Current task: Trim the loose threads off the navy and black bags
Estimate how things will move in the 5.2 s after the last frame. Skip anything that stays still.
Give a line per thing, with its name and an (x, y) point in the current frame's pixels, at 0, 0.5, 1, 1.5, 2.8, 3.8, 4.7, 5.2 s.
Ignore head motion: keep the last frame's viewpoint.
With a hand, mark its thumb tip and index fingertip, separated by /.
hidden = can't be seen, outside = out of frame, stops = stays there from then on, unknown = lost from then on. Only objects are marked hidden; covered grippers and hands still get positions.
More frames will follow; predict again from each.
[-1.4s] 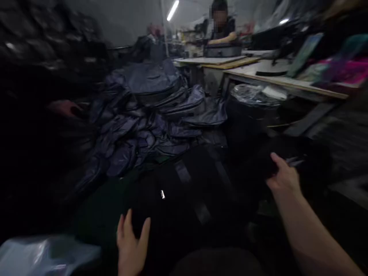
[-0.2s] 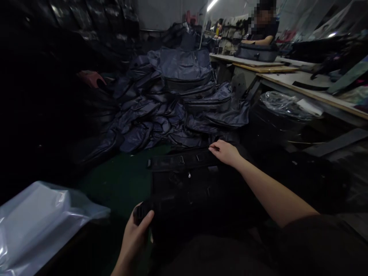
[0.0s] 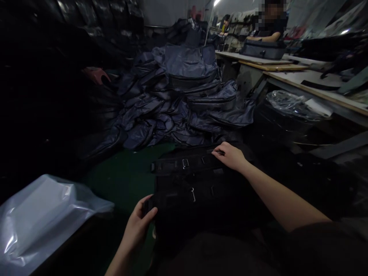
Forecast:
black backpack: (201, 188) (203, 189) (203, 190) (204, 189) (212, 188) (210, 190) (210, 189) (210, 187)
small thread snips: (219, 153) (219, 157) (218, 158) (219, 157) hidden (250, 187) (244, 204) (244, 202)
left hand: (156, 206)/(152, 196) (153, 214)/(151, 197) (147, 209)/(146, 198) (181, 217)/(184, 208) (182, 216)/(183, 216) (219, 203)/(222, 203) (212, 193)/(214, 190) (226, 196)/(225, 199)
right hand: (214, 154)/(215, 153) (215, 159)/(215, 157) (214, 160)/(215, 159) (216, 159)/(216, 157) (195, 218)/(192, 214) (242, 186)/(240, 185) (244, 203)/(237, 197) (242, 201)/(237, 197)

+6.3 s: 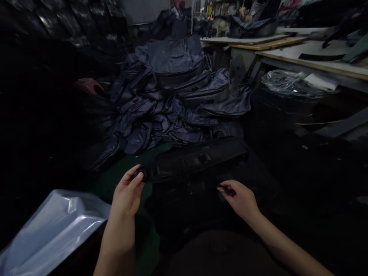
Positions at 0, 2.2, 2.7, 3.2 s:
left hand: (143, 174)/(139, 165) (153, 169)/(158, 168) (187, 168)/(188, 167) (153, 176)/(156, 176)

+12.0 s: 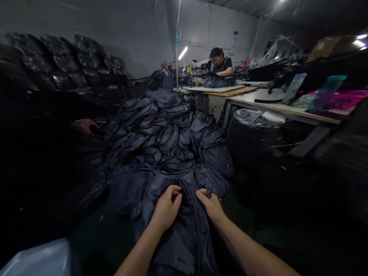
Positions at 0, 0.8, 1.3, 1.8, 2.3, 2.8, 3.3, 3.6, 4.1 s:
small thread snips: (208, 194) (201, 179) hidden hidden hidden hidden hidden (204, 195) (212, 205)
navy inside-out bag: (179, 226) (180, 216) (179, 219) (180, 224) (181, 225) (184, 228) (183, 229) (181, 229) (179, 231)
left hand: (180, 195)/(181, 191) (185, 182)/(188, 185) (185, 183)/(186, 183) (189, 182)/(188, 184) (192, 182)/(188, 179) (191, 185)/(190, 186) (191, 185)/(189, 185) (190, 182)/(189, 184) (200, 207)/(196, 208)
right hand: (198, 193)/(198, 200) (197, 183)/(198, 180) (194, 182)/(192, 181) (194, 184)/(191, 183) (204, 187)/(203, 191) (197, 190)/(198, 187) (197, 182)/(197, 183) (197, 202)/(199, 195) (201, 213)/(200, 209)

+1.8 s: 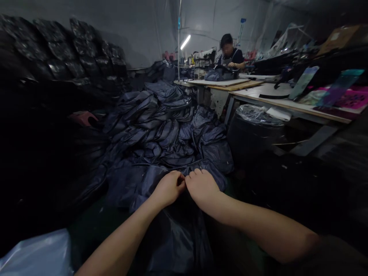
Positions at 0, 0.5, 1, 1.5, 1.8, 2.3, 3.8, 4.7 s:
small thread snips: hidden hidden hidden hidden (202, 196) (209, 207) (209, 212) (228, 229)
left hand: (186, 182)/(185, 184) (190, 182)/(186, 178) (189, 185)/(187, 186) (189, 185)/(187, 185) (188, 182)/(187, 184) (197, 209)/(193, 209) (152, 157)/(143, 149) (188, 173)/(185, 182)
right hand: (191, 184)/(189, 183) (203, 188)/(201, 191) (195, 190)/(196, 186) (195, 183)/(195, 182) (194, 204)/(197, 196) (198, 215)/(198, 210) (198, 222)/(201, 215) (215, 230)/(214, 236)

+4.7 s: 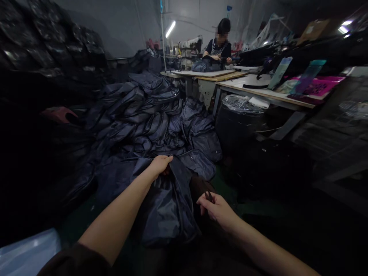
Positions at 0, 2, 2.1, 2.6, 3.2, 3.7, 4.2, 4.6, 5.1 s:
small thread snips: (209, 198) hidden hidden (205, 195) (206, 178) (198, 177) (191, 184) (191, 184) (195, 180)
navy inside-out bag: (167, 203) (226, 189) (226, 190) (230, 193) (220, 188) (214, 188) stops
left hand: (175, 157)/(173, 165) (186, 185)/(183, 190) (188, 193)/(185, 197) (198, 202)/(195, 203) (190, 193)/(193, 185) (177, 181)/(181, 182) (179, 179)/(181, 181) (182, 179)/(183, 181) (147, 179)/(150, 180)
right hand: (199, 199)/(199, 205) (242, 258)/(248, 261) outside (197, 201)/(199, 197) (194, 182)/(198, 184) (190, 180)/(193, 170) (186, 188)/(189, 182) (186, 185)/(188, 184) (192, 183)/(193, 180)

